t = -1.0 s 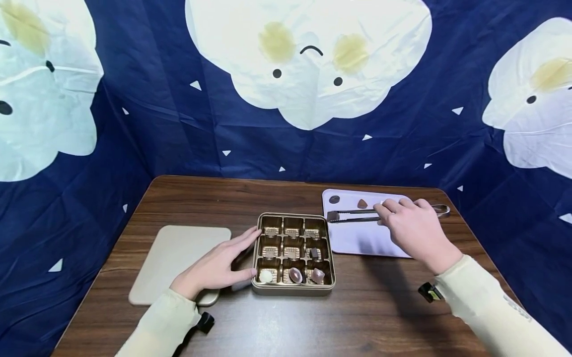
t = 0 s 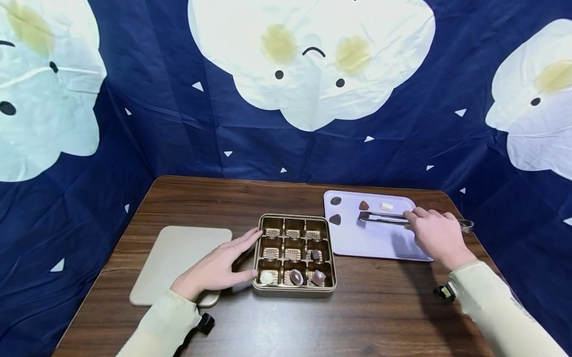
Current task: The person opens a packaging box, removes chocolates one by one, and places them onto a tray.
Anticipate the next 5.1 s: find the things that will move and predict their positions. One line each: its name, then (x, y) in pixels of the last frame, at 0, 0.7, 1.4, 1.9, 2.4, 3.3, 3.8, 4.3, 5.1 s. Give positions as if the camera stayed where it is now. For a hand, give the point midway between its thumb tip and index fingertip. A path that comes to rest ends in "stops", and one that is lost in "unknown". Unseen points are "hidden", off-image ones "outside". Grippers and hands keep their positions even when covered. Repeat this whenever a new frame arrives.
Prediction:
metal tongs: (416, 221) (414, 227) (417, 230) (416, 224) (399, 223) (372, 235) (367, 231) (361, 232) (354, 234)
right hand: (403, 224) (401, 228) (402, 230) (400, 222) (382, 222) (358, 237) (352, 234) (350, 234) (341, 237)

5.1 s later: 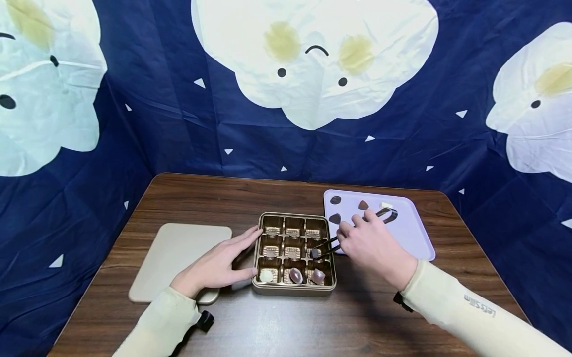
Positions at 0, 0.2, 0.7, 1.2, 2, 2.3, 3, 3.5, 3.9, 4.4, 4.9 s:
metal tongs: (355, 233) (356, 235) (358, 235) (360, 234) (367, 231) (377, 227) (406, 221) (432, 225) (438, 228) (441, 232) (443, 236)
dark rectangular chocolate: (316, 254) (316, 253) (313, 252) (313, 247) (314, 241) (322, 234) (346, 219) (375, 215) (385, 218) stops
right hand: (342, 236) (343, 237) (345, 237) (347, 234) (353, 229) (360, 227) (392, 220) (417, 223) (423, 228) (428, 235) (428, 238)

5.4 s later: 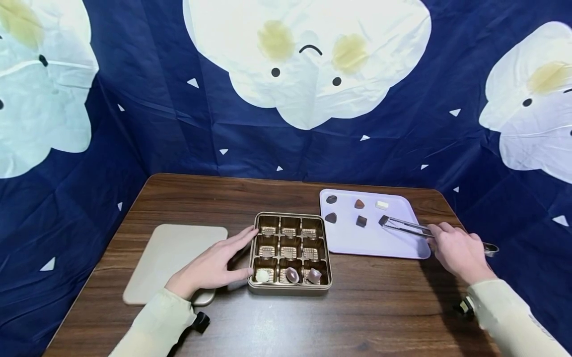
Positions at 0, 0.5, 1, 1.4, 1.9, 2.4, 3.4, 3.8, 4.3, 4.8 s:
metal tongs: (440, 235) (442, 232) (422, 225) (406, 225) (377, 233) (350, 241) (314, 248) (307, 249) (301, 249) (301, 251)
right hand: (425, 236) (426, 232) (407, 224) (390, 224) (359, 231) (333, 239) (299, 246) (291, 250) (285, 254) (285, 258)

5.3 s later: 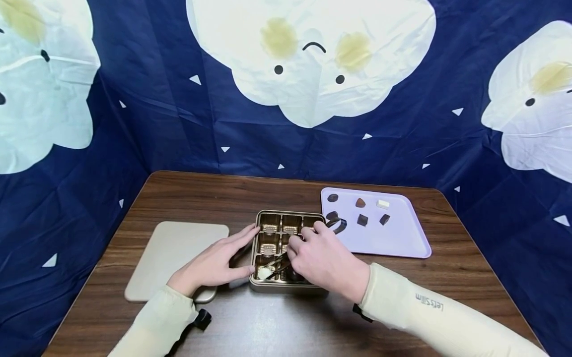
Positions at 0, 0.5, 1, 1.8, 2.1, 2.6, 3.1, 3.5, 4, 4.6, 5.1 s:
metal tongs: (304, 248) (309, 244) (327, 235) (383, 217) (393, 216) (391, 219) (383, 223) (382, 224) (383, 226) (395, 223) (395, 218)
round white chocolate: (264, 273) (265, 268) (278, 254) (324, 227) (336, 225) (341, 227) (337, 233) stops
right hand: (288, 253) (292, 245) (311, 232) (365, 220) (376, 219) (376, 223) (368, 225) (366, 225) (367, 225) (378, 225) (376, 217)

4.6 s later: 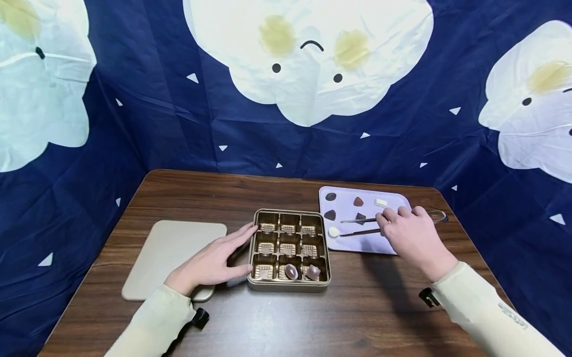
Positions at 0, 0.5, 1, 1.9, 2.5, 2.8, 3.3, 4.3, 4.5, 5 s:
metal tongs: (392, 222) (392, 217) (366, 230) (342, 252) (333, 254) (331, 255) (327, 257) (329, 255) (331, 255) (335, 250)
right hand: (376, 224) (373, 216) (347, 230) (326, 248) (319, 255) (317, 260) (311, 262) (315, 259) (316, 258) (323, 253)

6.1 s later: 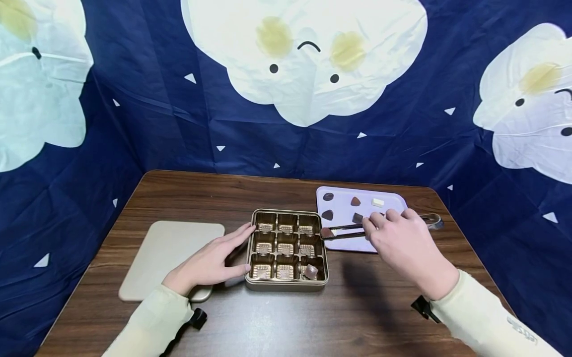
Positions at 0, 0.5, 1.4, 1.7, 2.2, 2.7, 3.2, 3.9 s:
metal tongs: (382, 227) (398, 226) (409, 229) (410, 231) (414, 229) (405, 224) (382, 239) (366, 256)
oval brown chocolate: (326, 233) (345, 229) (360, 232) stops
right hand: (366, 225) (383, 226) (397, 233) (397, 235) (400, 231) (387, 224) (363, 238) (354, 253)

